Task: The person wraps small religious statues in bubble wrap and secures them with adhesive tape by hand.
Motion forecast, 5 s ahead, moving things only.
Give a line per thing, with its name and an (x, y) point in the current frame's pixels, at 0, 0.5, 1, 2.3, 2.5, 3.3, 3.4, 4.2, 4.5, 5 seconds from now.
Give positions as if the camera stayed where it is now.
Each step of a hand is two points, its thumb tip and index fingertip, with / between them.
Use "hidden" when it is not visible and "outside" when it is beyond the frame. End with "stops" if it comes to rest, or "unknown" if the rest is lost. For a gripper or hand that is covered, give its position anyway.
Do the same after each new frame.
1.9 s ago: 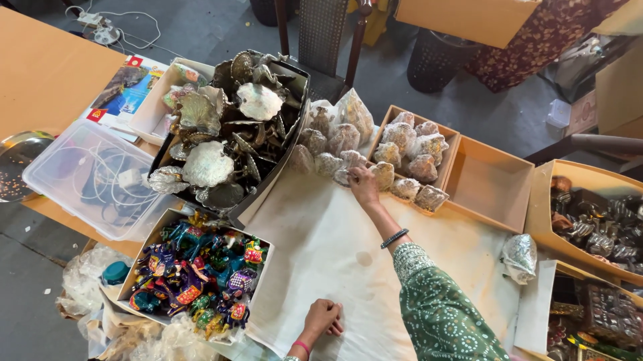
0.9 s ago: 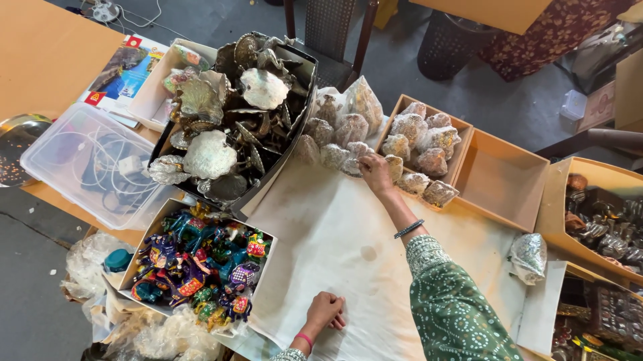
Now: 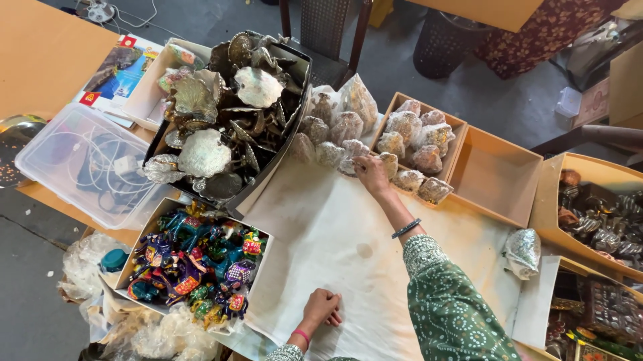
small copper statue: hidden hidden hidden (602, 252) (602, 252) (565, 217) (564, 215) (421, 284) (411, 281) (409, 282)
pink cloth: hidden outside outside outside outside outside outside outside outside (488, 360)
left hand: (340, 292)/(337, 310) (339, 292)/(337, 309) (352, 283)/(351, 293) (389, 285)/(387, 296) (388, 285)/(385, 296) (388, 290)/(385, 302) (388, 291)/(385, 304) (385, 285)/(387, 292) (389, 293)/(386, 291) (418, 299)/(403, 285)
right hand: (354, 166)/(354, 159) (369, 195)/(373, 187) (424, 315)/(425, 308) outside outside (569, 217)/(570, 216) (580, 215)/(584, 216) (431, 294)/(435, 294) (454, 314)/(457, 308) (479, 359)/(494, 355)

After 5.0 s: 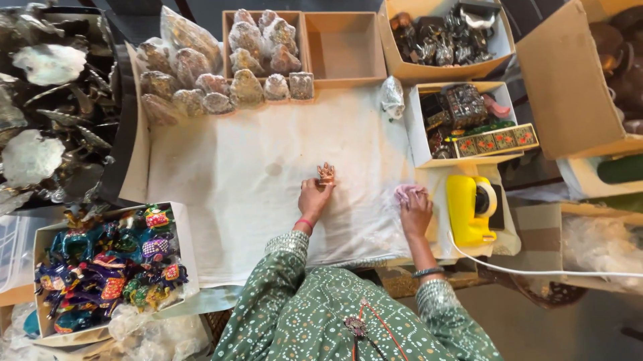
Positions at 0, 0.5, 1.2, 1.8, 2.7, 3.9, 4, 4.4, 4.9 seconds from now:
pink cloth: (408, 196) (430, 177) (340, 173) (342, 175) (331, 166) (328, 174) (327, 174) (332, 177) (333, 178)
left hand: (333, 183)/(319, 180) (327, 189)/(320, 188) (333, 191)/(324, 187) (321, 191)/(323, 188) (338, 192)/(327, 187) stops
right hand: (404, 199)/(412, 190) (413, 191)/(427, 178) (344, 184)/(341, 174) (350, 187)/(340, 176) (338, 177)/(329, 165) (335, 184)/(328, 175) (334, 180)/(327, 172) (338, 183)/(331, 175) (339, 185)/(332, 176)

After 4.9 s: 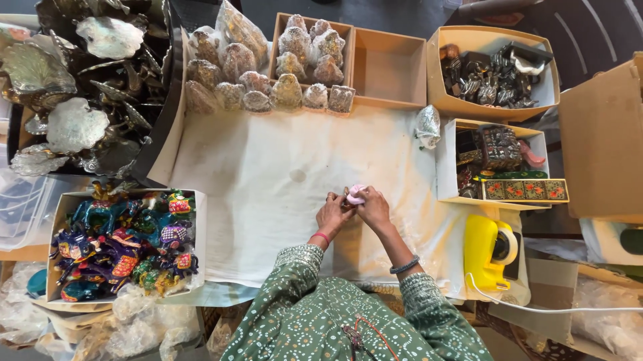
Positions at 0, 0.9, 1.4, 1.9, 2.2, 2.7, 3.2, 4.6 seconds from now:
small copper statue: (347, 200) (348, 199) (342, 200) (338, 211) (343, 204) (357, 213) (344, 205) (347, 213)
pink cloth: (356, 195) (358, 184) (354, 205) (348, 200) (364, 201) (367, 201) (381, 196) (365, 196)
left hand: (358, 211)/(348, 201) (358, 213)/(344, 201) (351, 211)/(341, 204) (351, 215)/(343, 206) (351, 215)/(341, 207) (363, 222)/(361, 212) (336, 203)/(346, 206) (333, 201)/(347, 206)
right hand: (359, 203)/(354, 193) (359, 189)/(356, 179) (359, 209)/(358, 198) (351, 215)/(346, 200) (366, 211)/(362, 200) (358, 202)/(358, 198) (384, 194)/(379, 195) (366, 210)/(365, 195)

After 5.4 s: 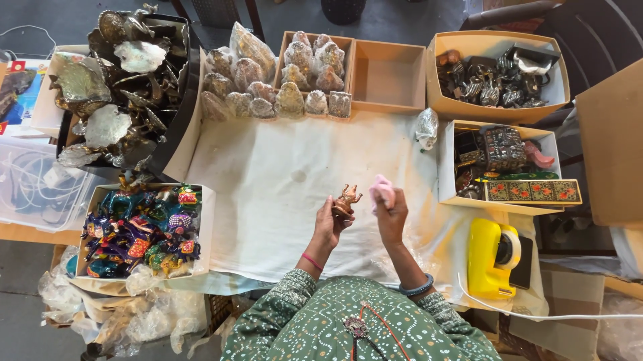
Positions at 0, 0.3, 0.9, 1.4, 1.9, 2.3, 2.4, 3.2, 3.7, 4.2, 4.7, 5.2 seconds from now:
pink cloth: (382, 192) (348, 205) (364, 204) (368, 202) (356, 218) (361, 201) (364, 200) (345, 212) (370, 208) (346, 220) (346, 203) (363, 204)
left hand: (330, 196)/(346, 201) (331, 199)/(344, 199) (339, 199)/(351, 207) (326, 198)/(338, 205) (321, 197)/(333, 203) (342, 203)/(352, 215) (338, 200)/(352, 212) (326, 199)/(342, 194) (319, 198)/(341, 203) (321, 197)/(329, 203) (327, 199)/(334, 204) (325, 196)/(340, 198)
right hand: (375, 193)/(376, 192) (346, 218)/(344, 205) (352, 207)/(352, 202) (358, 205)/(360, 199) (355, 225)/(350, 210) (353, 205)/(352, 193) (353, 204)/(352, 196) (349, 226)/(336, 210) (363, 216)/(361, 204) (347, 227)/(342, 211) (345, 224)/(338, 205) (361, 207)/(360, 192)

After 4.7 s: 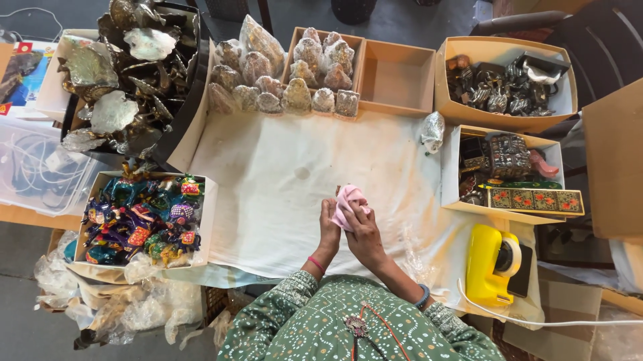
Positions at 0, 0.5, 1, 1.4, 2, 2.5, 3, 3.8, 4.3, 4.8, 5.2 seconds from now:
small copper statue: (340, 199) (346, 208) (353, 213) (349, 208) (352, 210) (350, 209) (344, 208) (340, 209) (343, 209) (337, 209) (354, 221)
pink cloth: (350, 205) (367, 206) (369, 208) (376, 205) (367, 200) (364, 204) (369, 211) (365, 214) (359, 218) (353, 229) (364, 219)
left hand: (331, 199)/(338, 205) (329, 196)/(344, 199) (337, 200)/(353, 202) (333, 199)/(343, 197) (346, 202)/(344, 200) (347, 202)/(343, 200) (332, 198)/(340, 201) (323, 199)/(336, 203) (325, 201)/(338, 203) (320, 201)/(333, 202) (339, 202)/(353, 215)
right hand: (348, 225)/(342, 206) (365, 209)/(364, 194) (352, 210)/(355, 207) (371, 206)/(372, 200) (368, 214)/(359, 196) (366, 218)/(358, 204) (370, 221)/(366, 209) (360, 222)/(359, 212) (355, 223)/(354, 208) (353, 236)/(353, 222) (362, 228)/(354, 214)

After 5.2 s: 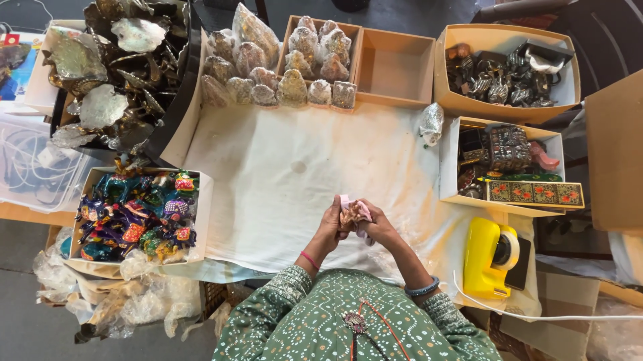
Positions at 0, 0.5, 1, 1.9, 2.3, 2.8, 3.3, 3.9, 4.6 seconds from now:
small copper statue: (351, 215) (337, 206) (338, 201) (345, 202) (344, 212) (341, 200) (342, 200) (339, 210) (338, 184)
pink cloth: (362, 213) (351, 217) (346, 220) (356, 208) (355, 205) (358, 211) (360, 212) (351, 206) (372, 223)
left hand: (336, 196)/(350, 209) (326, 194)/(335, 200) (329, 196)/(341, 199) (355, 216)/(347, 201) (353, 218)/(346, 205) (346, 212)/(340, 202) (351, 211)/(350, 206) (351, 221)/(347, 205) (346, 192)/(338, 182)
right hand: (359, 222)/(351, 208) (349, 226)/(346, 217) (345, 232)/(341, 219) (357, 219)/(354, 204) (359, 220)/(351, 203) (360, 223)/(355, 209) (357, 218)/(354, 203) (358, 223)/(347, 206) (375, 233)/(371, 220)

